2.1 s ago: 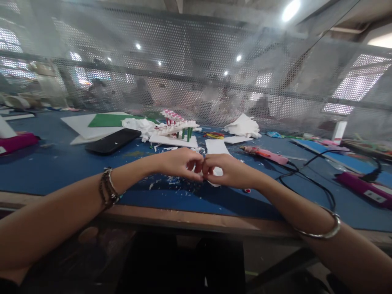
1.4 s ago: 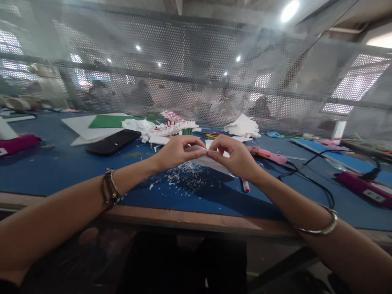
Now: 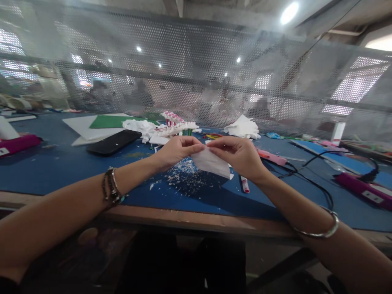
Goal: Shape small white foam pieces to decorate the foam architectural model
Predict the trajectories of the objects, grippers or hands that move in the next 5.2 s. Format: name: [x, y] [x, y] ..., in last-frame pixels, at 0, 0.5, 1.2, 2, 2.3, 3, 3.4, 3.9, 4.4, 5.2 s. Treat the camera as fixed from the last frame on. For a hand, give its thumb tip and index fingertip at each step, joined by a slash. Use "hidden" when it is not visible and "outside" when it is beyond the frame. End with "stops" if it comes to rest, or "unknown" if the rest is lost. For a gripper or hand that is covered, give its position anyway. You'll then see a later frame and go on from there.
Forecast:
left hand: [205, 147]/[201, 152] [204, 146]/[206, 147] [205, 149]/[205, 154] [207, 156]/[207, 158] [207, 149]/[207, 150] [207, 149]/[206, 154] [208, 149]/[207, 153] [205, 146]/[202, 149] [206, 146]/[204, 151] [206, 145]/[203, 152]

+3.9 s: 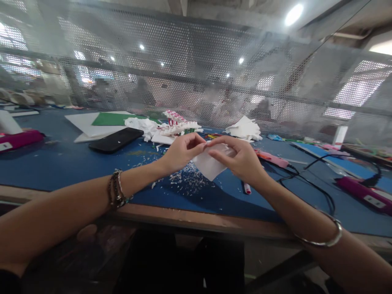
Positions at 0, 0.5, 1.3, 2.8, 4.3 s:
left hand: [208, 146]/[205, 149] [209, 146]/[207, 151] [209, 145]/[206, 152] [209, 145]/[210, 153] [210, 150]/[210, 157]

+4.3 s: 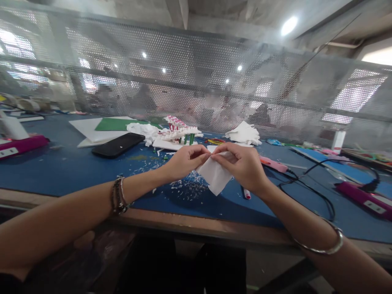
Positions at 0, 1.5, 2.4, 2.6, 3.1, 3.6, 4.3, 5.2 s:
thin white foam sheet: [215, 174] [215, 173] [213, 174] [215, 173] [216, 173] [216, 173] [217, 169] [193, 174]
left hand: [210, 155]/[210, 162] [213, 152]/[210, 152] [213, 151]/[209, 154] [215, 152]/[210, 154] [213, 154]/[211, 155] [214, 154]/[211, 156] [211, 147]/[212, 148] [194, 196]/[192, 196]
right hand: [213, 155]/[212, 156] [215, 153]/[214, 152] [213, 157]/[211, 153] [216, 155]/[213, 156] [215, 154]/[215, 155] [216, 154]/[216, 152] [217, 149]/[210, 142] [199, 203]/[198, 198]

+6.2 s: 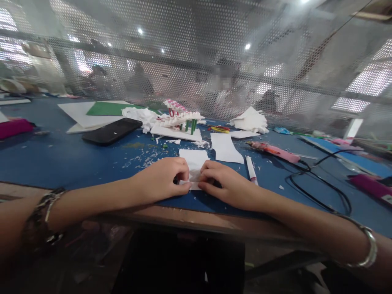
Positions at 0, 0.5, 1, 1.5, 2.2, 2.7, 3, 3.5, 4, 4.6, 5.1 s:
thin white foam sheet: [194, 167] [193, 168] [194, 163] [201, 157] [206, 153] [208, 155] [209, 156] stops
left hand: [188, 185]/[182, 187] [181, 183]/[175, 186] [198, 193]/[193, 184] [210, 149]/[205, 154] [210, 135]/[211, 143] [210, 137]/[212, 144] [213, 139]/[211, 145] [213, 144]/[213, 146] [214, 140]/[211, 142] [213, 139]/[210, 142] [214, 142]/[213, 145]
right hand: [199, 185]/[201, 191] [204, 186]/[201, 184] [205, 186]/[202, 189] [212, 145]/[212, 149] [221, 138]/[212, 141] [215, 145]/[211, 139] [216, 143]/[213, 142] [216, 144]/[216, 145] [220, 141]/[216, 141] [217, 145]/[213, 140] [218, 142]/[217, 143]

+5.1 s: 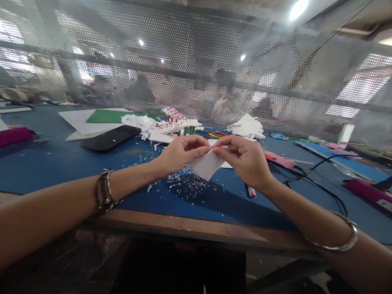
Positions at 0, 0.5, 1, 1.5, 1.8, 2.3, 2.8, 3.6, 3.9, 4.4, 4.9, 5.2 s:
thin white foam sheet: [207, 164] [208, 167] [209, 162] [210, 166] [210, 168] [213, 169] [210, 169] [209, 167] [209, 167] [211, 168] [214, 165] [214, 170]
left hand: [210, 149]/[210, 152] [214, 156]/[210, 155] [210, 149]/[211, 151] [214, 151]/[211, 149] [213, 149]/[210, 150] [217, 156]/[220, 153] [214, 150]/[217, 149] [214, 149]/[211, 151] [213, 148]/[213, 150] [211, 152]/[213, 153] [211, 150]/[208, 155] [211, 152]/[211, 157]
right hand: [213, 149]/[213, 150] [212, 152]/[214, 154] [215, 148]/[215, 148] [215, 151]/[215, 152] [216, 152]/[217, 152] [217, 152]/[221, 155] [217, 154]/[219, 154] [213, 154]/[210, 149] [215, 153]/[210, 149] [215, 152]/[212, 153] [220, 146]/[219, 149] [215, 152]/[212, 150]

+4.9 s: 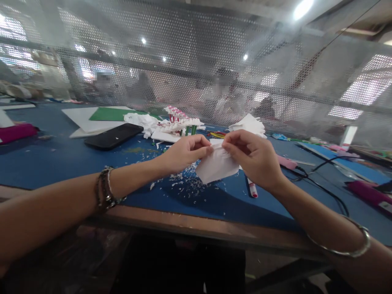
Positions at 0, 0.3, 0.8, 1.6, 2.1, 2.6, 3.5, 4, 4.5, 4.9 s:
thin white foam sheet: [217, 164] [217, 169] [216, 172] [218, 174] [216, 174] [218, 173] [215, 174] [213, 176] [216, 182] [214, 180]
left hand: [214, 149]/[211, 154] [214, 151]/[213, 156] [214, 152]/[212, 158] [213, 153]/[211, 158] [213, 154]/[213, 156] [212, 152]/[218, 153] [215, 147]/[221, 141] [216, 150]/[216, 149] [219, 154]/[223, 153] [216, 152]/[220, 151]
right hand: [223, 145]/[222, 149] [218, 151]/[215, 150] [214, 156]/[213, 153] [216, 154]/[215, 155] [218, 152]/[217, 154] [216, 151]/[221, 153] [220, 148]/[225, 150] [219, 150]/[224, 152] [219, 154]/[223, 156] [219, 153]/[223, 153]

